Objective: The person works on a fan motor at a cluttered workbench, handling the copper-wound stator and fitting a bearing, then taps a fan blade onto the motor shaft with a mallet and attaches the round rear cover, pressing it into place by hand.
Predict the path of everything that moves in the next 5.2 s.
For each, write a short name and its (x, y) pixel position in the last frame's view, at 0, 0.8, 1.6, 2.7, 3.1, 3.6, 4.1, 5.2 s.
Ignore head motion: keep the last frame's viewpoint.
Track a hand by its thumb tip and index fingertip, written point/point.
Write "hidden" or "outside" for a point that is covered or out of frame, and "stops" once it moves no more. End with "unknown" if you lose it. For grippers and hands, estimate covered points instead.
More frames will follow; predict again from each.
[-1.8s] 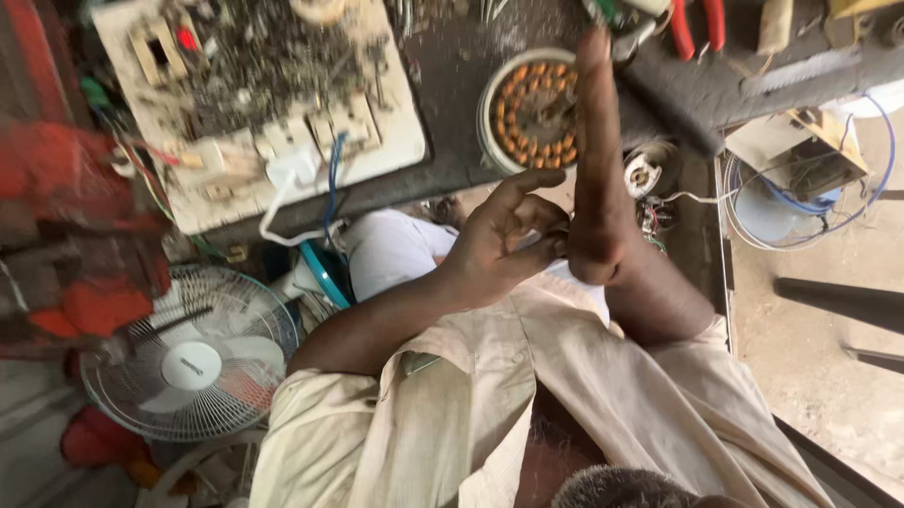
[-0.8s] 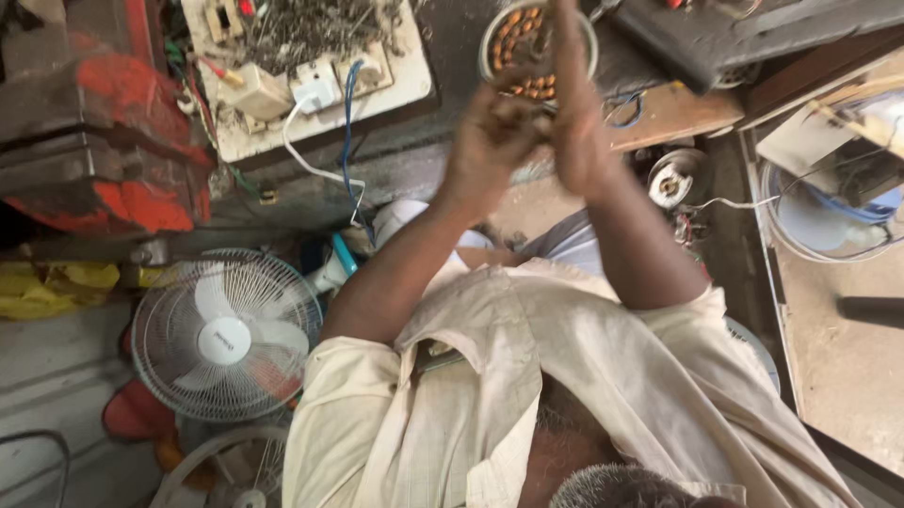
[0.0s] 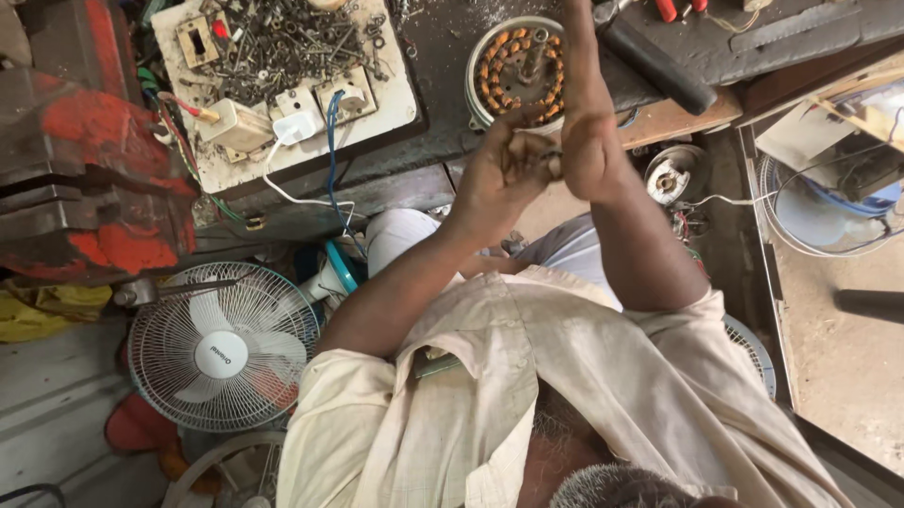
small metal ball bearing: (552, 164) (568, 111) (563, 64) (577, 87) (555, 51) (562, 112) (560, 154) (561, 150)
left hand: (551, 158)/(537, 95) (555, 98)/(544, 40) (566, 76)/(547, 12) (575, 98)/(561, 36) (554, 63)/(533, 1) (557, 112)/(540, 55) (559, 162)/(540, 83) (556, 157)/(533, 97)
right hand: (602, 135)/(580, 9) (666, 93)/outside (663, 149)/outside (646, 169)/(634, 3) (616, 215)/(608, 54) (637, 164)/outside (665, 158)/outside (593, 236)/(564, 84)

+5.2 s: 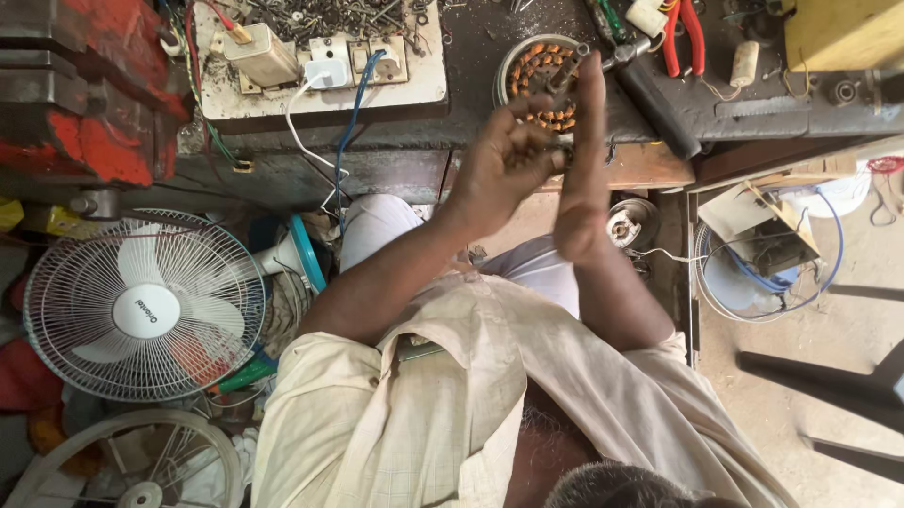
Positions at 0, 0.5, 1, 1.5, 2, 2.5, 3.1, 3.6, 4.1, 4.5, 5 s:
small metal ball bearing: (561, 157) (558, 140) (585, 166) (546, 155) (566, 200) (561, 172) (595, 169) (568, 130) (562, 139) (558, 135) (569, 159)
left hand: (555, 162)/(546, 103) (557, 150)/(557, 94) (576, 158)/(579, 101) (548, 161)/(552, 108) (567, 199)/(572, 144) (565, 177)/(567, 123) (590, 172)/(589, 114) (566, 133)/(555, 75) (556, 141)/(554, 94) (559, 139)/(547, 87) (558, 191)/(556, 158)
right hand: (596, 227)/(594, 87) (595, 218)/(606, 76) (647, 156)/(632, 50) (595, 172)/(600, 54) (685, 150)/(674, 34) (631, 162)/(636, 51) (689, 194)/(689, 77) (617, 237)/(654, 110) (590, 237)/(622, 108) (554, 184)/(592, 131) (558, 176)/(579, 140)

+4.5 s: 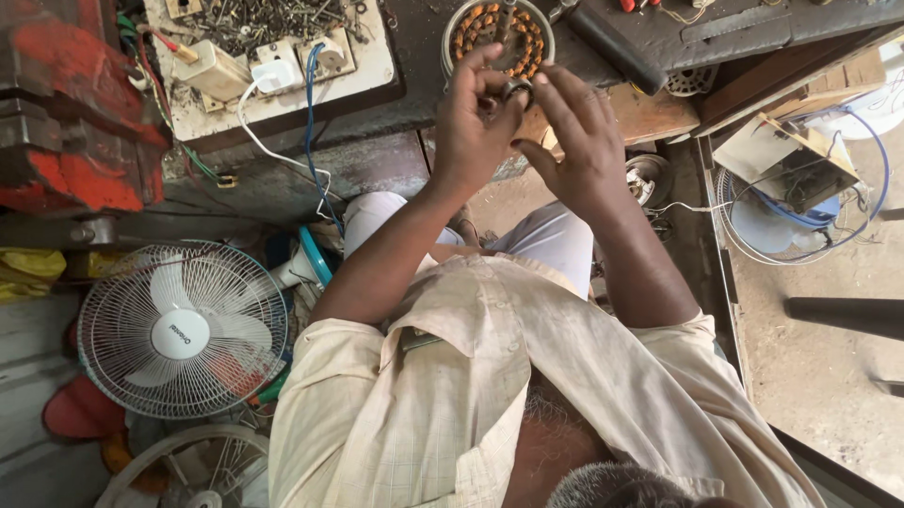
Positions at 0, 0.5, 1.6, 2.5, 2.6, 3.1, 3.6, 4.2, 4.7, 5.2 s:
small metal ball bearing: (518, 95) (532, 116) (530, 116) (503, 101) (512, 113) (494, 109) (490, 127) (508, 103) (503, 92) (485, 93)
left hand: (521, 98)/(497, 48) (527, 150)/(521, 118) (513, 136)/(534, 114) (486, 121)/(514, 111) (496, 122)/(523, 111) (470, 104)/(500, 101) (458, 112)/(504, 122) (479, 83)/(515, 77) (469, 92)/(503, 84) (450, 89)/(493, 75)
right hand: (524, 144)/(544, 80) (526, 136)/(537, 93) (541, 108)/(529, 109) (510, 133)/(506, 98) (512, 111)/(517, 99) (503, 163)/(514, 97) (494, 140)/(504, 109) (507, 82)/(520, 107) (497, 107)/(514, 86) (498, 131)/(478, 94)

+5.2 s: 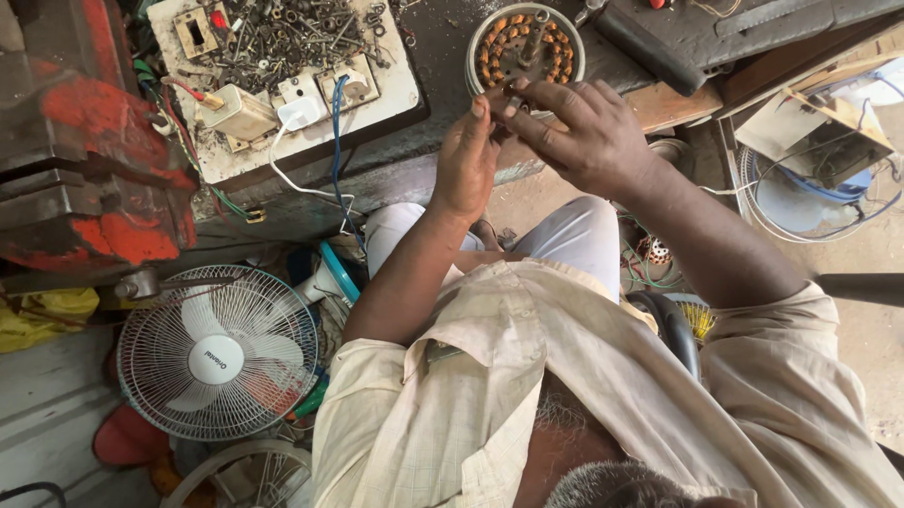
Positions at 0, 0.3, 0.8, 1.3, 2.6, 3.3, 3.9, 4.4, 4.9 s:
small metal ball bearing: (514, 107) (525, 118) (525, 106) (523, 100) (500, 120) (509, 120) (509, 121) (528, 111) (535, 122)
left hand: (477, 105)/(519, 85) (494, 116)/(530, 101) (501, 112)/(534, 105) (513, 115)/(520, 108) (478, 102)/(509, 83) (470, 113)/(507, 88) (470, 112)/(507, 87) (494, 95)/(530, 85) (513, 119)/(540, 112)
right hand: (529, 144)/(509, 111) (535, 106)/(535, 138) (522, 123)/(532, 93) (522, 160)/(540, 86) (523, 151)/(544, 100) (522, 174)/(538, 103) (518, 164)/(544, 93) (540, 114)/(545, 104) (544, 111)/(540, 135)

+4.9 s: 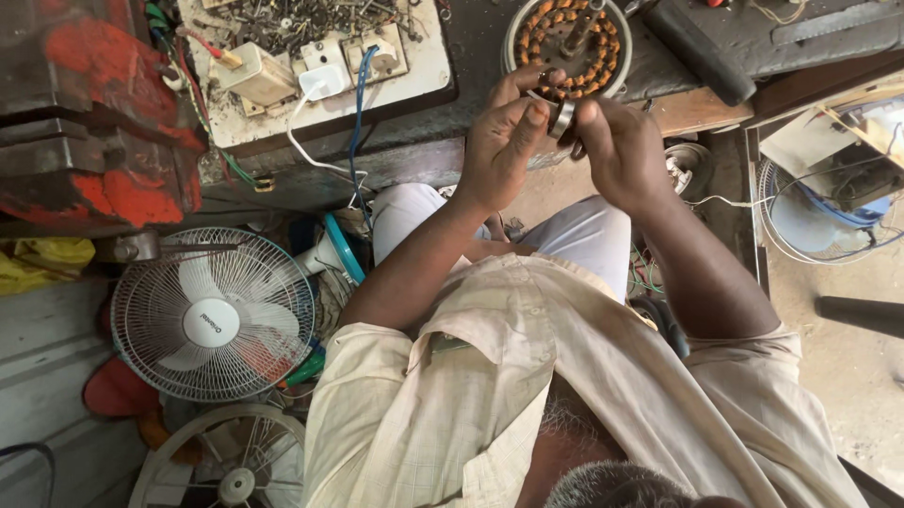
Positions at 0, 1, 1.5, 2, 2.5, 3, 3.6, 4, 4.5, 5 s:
small metal ball bearing: (562, 119) (564, 137) (554, 125) (561, 132) (549, 125) (564, 112) (556, 124) (560, 116) (547, 119) (550, 144)
left hand: (541, 114)/(570, 108) (551, 121)/(571, 136) (538, 123)/(563, 112) (542, 137)/(566, 133) (533, 123)/(565, 124) (554, 138)/(568, 115) (550, 125)/(556, 135) (546, 139)/(561, 125) (494, 108)/(548, 107) (522, 140)/(562, 127)
right hand: (574, 108)/(565, 132) (578, 113)/(550, 154) (557, 135)/(558, 117) (555, 144)/(570, 112) (550, 155)/(567, 121) (599, 150)/(590, 111) (571, 174)/(593, 125) (578, 176)/(601, 129) (563, 161)/(588, 120) (578, 122)/(553, 159)

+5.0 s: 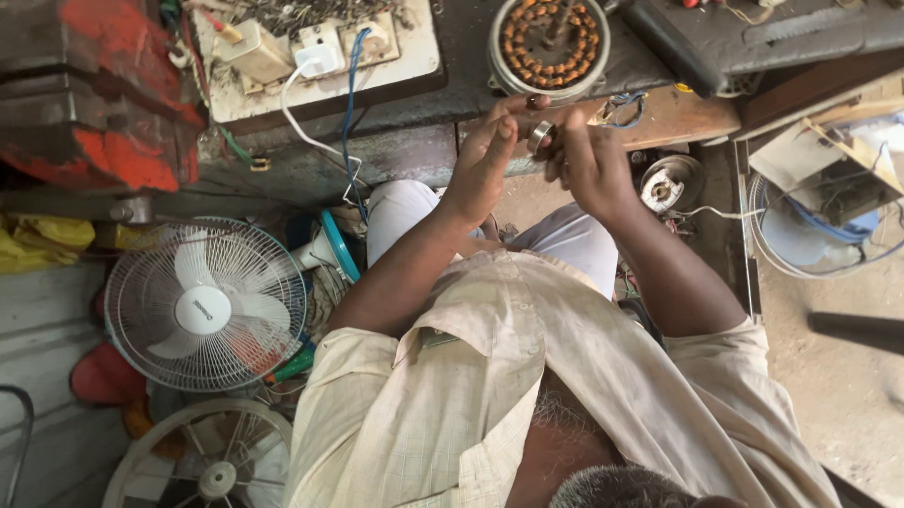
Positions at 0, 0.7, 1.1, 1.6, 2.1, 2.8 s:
left hand: (510, 128)/(551, 120) (351, 206)/(320, 179) (236, 200)/(183, 199) (394, 149)/(360, 137) (398, 232)/(374, 214) (299, 324)/(276, 284)
right hand: (567, 116)/(543, 154) (441, 101)/(432, 101) (391, 161)/(380, 140) (434, 211)/(425, 183) (485, 238)/(472, 205) (569, 288)/(575, 251)

